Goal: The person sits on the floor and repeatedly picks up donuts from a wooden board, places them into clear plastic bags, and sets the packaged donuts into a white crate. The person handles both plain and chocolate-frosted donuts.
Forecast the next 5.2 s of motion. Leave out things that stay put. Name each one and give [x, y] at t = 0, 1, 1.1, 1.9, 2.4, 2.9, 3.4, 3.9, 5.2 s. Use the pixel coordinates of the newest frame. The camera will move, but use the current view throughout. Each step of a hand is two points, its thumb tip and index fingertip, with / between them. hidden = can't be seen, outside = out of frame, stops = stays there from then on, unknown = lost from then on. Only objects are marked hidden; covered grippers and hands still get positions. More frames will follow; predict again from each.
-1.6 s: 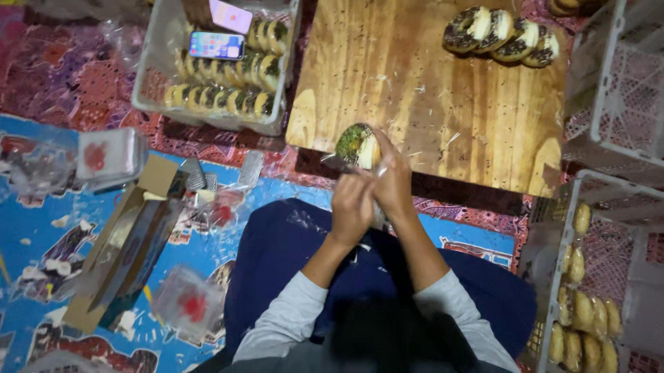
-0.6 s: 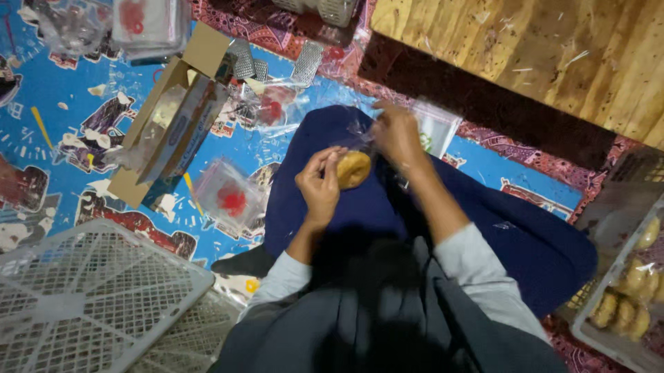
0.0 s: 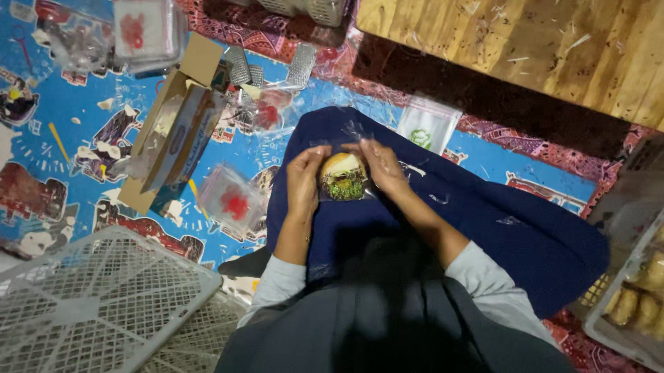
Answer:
frosted donut in clear bag: [343, 176] [476, 145] [472, 147] [482, 144] stops
chocolate sprinkle donut with white icing: outside outside outside outside outside outside [522, 8] [396, 99] [349, 172]
clear plastic bag with green logo: [425, 127] [431, 127] [434, 128] [494, 89] outside outside [524, 6] [398, 100] [349, 172]
left hand: [316, 145]/[325, 143] [410, 123]/[414, 121] [415, 123]/[417, 123] [448, 106]/[434, 62] outside outside [494, 84]/[454, 44] [399, 134]/[398, 119] [300, 144]/[328, 140]
right hand: [364, 139]/[348, 144] [483, 137]/[508, 126] [468, 128]/[495, 115] [477, 100]/[486, 71] outside [499, 46]/outside [490, 50]/outside [399, 123]/[397, 93] [363, 147]/[348, 147]

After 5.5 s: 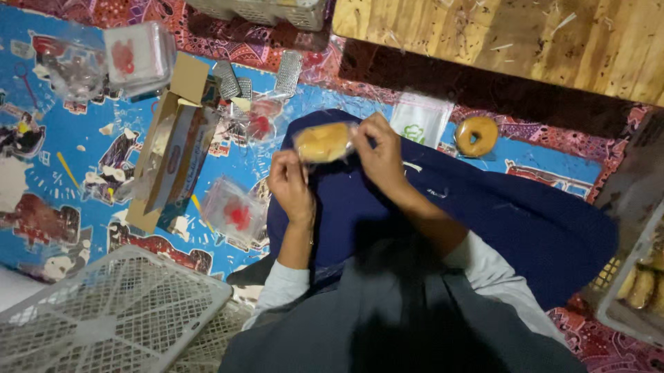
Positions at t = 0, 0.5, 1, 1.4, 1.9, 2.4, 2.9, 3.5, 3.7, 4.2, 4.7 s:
chocolate sprinkle donut with white icing: [324, 143] [418, 145] [500, 139] [487, 138] stops
chocolate sprinkle donut with white icing: outside outside outside outside outside outside outside [489, 27] [470, 52] [356, 149] [320, 165]
clear plastic bag with green logo: [324, 143] [417, 145] [499, 140] [487, 138] stops
clear plastic bag with green logo: [419, 122] [419, 122] [420, 126] [422, 108] [477, 73] [431, 1] outside [478, 33] [459, 56] [357, 147] [323, 162]
left hand: [297, 161]/[303, 166] [397, 143]/[392, 142] [401, 129]/[405, 117] [415, 110]/[398, 75] [471, 118]/[482, 104] [413, 3]/outside outside [486, 79]/[453, 48] [457, 108]/[460, 100] [331, 125]/[340, 123] [314, 145]/[314, 137]
right hand: [357, 136]/[364, 145] [433, 134]/[432, 130] [462, 108]/[486, 97] [429, 108]/[430, 104] [464, 107]/[484, 65] outside outside [457, 63]/[508, 15] [455, 90]/[493, 36] [460, 63]/[444, 67] [330, 155]/[318, 143]

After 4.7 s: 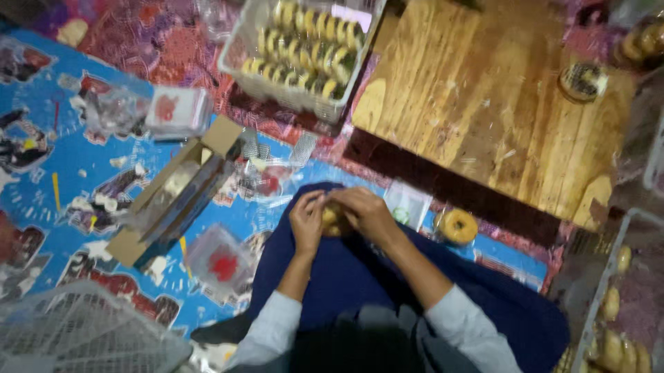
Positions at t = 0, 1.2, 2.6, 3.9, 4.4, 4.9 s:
chocolate sprinkle donut with white icing: [332, 218] [356, 209] [400, 220] hidden hidden hidden
clear plastic bag with green logo: [332, 218] [352, 210] [394, 221] hidden hidden hidden
clear plastic bag with green logo: [406, 205] [406, 205] [406, 205] [397, 207] [419, 200] [439, 186]
left hand: [321, 205]/[322, 198] [343, 213]/[339, 201] [381, 227]/[378, 232] [393, 202]/[394, 197] [425, 215]/[433, 207] [438, 175]/[437, 159]
right hand: [340, 212]/[333, 199] [358, 235]/[364, 203] [399, 214]/[393, 215] unknown

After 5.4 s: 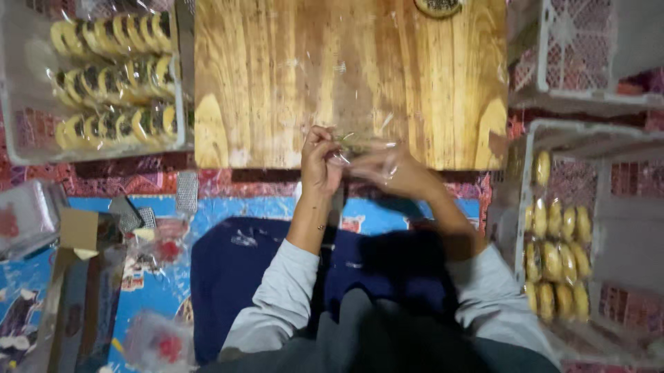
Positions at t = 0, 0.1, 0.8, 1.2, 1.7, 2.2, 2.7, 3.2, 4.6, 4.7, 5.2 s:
chocolate sprinkle donut with white icing: [439, 5] [439, 5] [384, 113] [366, 218] [328, 252] [312, 207] [287, 227] [191, 318] [183, 330] [184, 332] [188, 316]
clear plastic bag with green logo: [360, 153] [363, 128] [289, 102] [290, 144] [291, 185] [316, 194] [295, 217] [205, 303] [200, 313] [201, 315] [204, 300]
left hand: [337, 141]/[328, 132] [327, 128]/[317, 119] [274, 111]/[277, 111] [266, 140]/[273, 135] [240, 172]/[255, 175] [330, 213]/[308, 181] [323, 265]/[307, 237] [197, 296]/[204, 285] [198, 283]/[209, 271] [201, 282]/[214, 271] [190, 296]/[193, 284]
right hand: [365, 161]/[359, 153] [407, 91]/[408, 82] [394, 142]/[400, 101] [365, 230]/[385, 176] [339, 246]/[365, 208] [322, 215]/[344, 179] [310, 221]/[316, 189] [219, 294]/[226, 282] [198, 306]/[184, 301] [193, 309]/[173, 302] [271, 232]/[263, 213]

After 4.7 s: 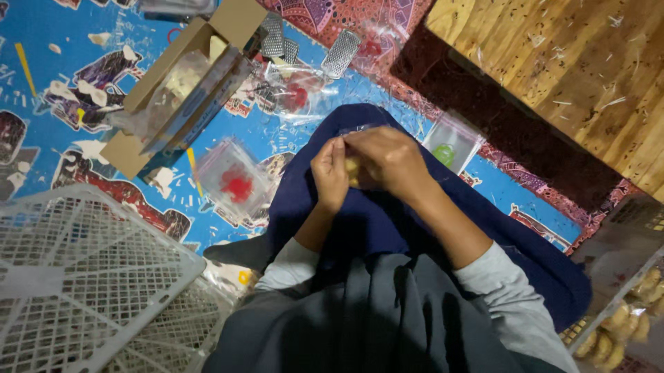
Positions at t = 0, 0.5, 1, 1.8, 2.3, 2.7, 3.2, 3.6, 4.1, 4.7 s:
chocolate sprinkle donut with white icing: [355, 169] [361, 157] [369, 177] [366, 184] [367, 186] [366, 188] [366, 193] [363, 192] [369, 190] [375, 199]
clear plastic bag with green logo: [355, 166] [361, 155] [369, 176] [366, 184] [367, 186] [367, 187] [368, 191] [365, 191] [371, 190] [376, 198]
left hand: [336, 140]/[348, 138] [335, 145]/[342, 136] [328, 144]/[357, 147] [359, 138]/[373, 149] [368, 143]/[379, 148] [365, 144]/[373, 155] [364, 151]/[368, 157] [358, 149]/[363, 160] [366, 148]/[373, 159] [377, 163]/[384, 168]
right hand: [357, 156]/[350, 136] [435, 134]/[441, 111] [396, 157]/[377, 150] [395, 166]/[386, 158] [404, 155]/[398, 161] [401, 167]/[399, 166] [410, 149]/[408, 156] [438, 190]/[442, 181] [432, 191]/[437, 187] [425, 188]/[423, 179]

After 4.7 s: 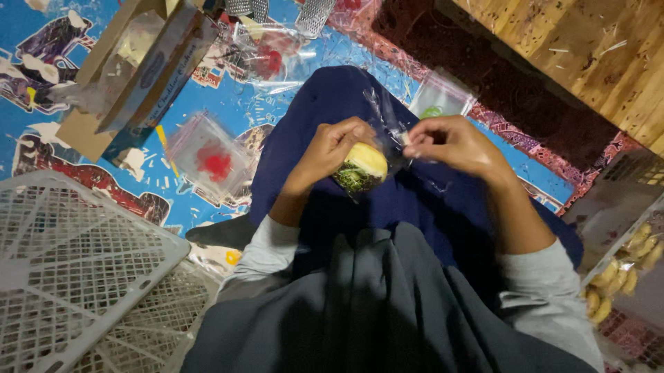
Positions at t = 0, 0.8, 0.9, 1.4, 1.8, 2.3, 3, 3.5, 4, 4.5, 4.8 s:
chocolate sprinkle donut with white icing: [361, 169] [363, 166] [363, 166] [367, 165] [365, 165] [366, 164] [356, 172] [356, 164] [352, 152] [345, 156] [345, 148]
clear plastic bag with green logo: [362, 168] [366, 165] [365, 165] [367, 165] [366, 166] [368, 164] [356, 171] [357, 163] [352, 152] [345, 157] [344, 149]
left hand: [361, 129]/[369, 135] [367, 122]/[375, 131] [368, 121]/[374, 132] [385, 116]/[393, 117] [380, 109]/[388, 130] [362, 106]/[380, 132] [355, 129]/[365, 141] [338, 124]/[349, 132] [322, 140]/[322, 147] [325, 169]/[322, 177] [327, 170]/[323, 181]
right hand: [414, 154]/[412, 145] [422, 114]/[422, 100] [427, 107]/[430, 86] [391, 168]/[374, 149] [392, 163]/[378, 152] [394, 145]/[391, 137] [379, 160]/[373, 151] [387, 158]/[382, 143] [384, 135]/[388, 146] [402, 155]/[403, 160] [378, 154]/[378, 149]

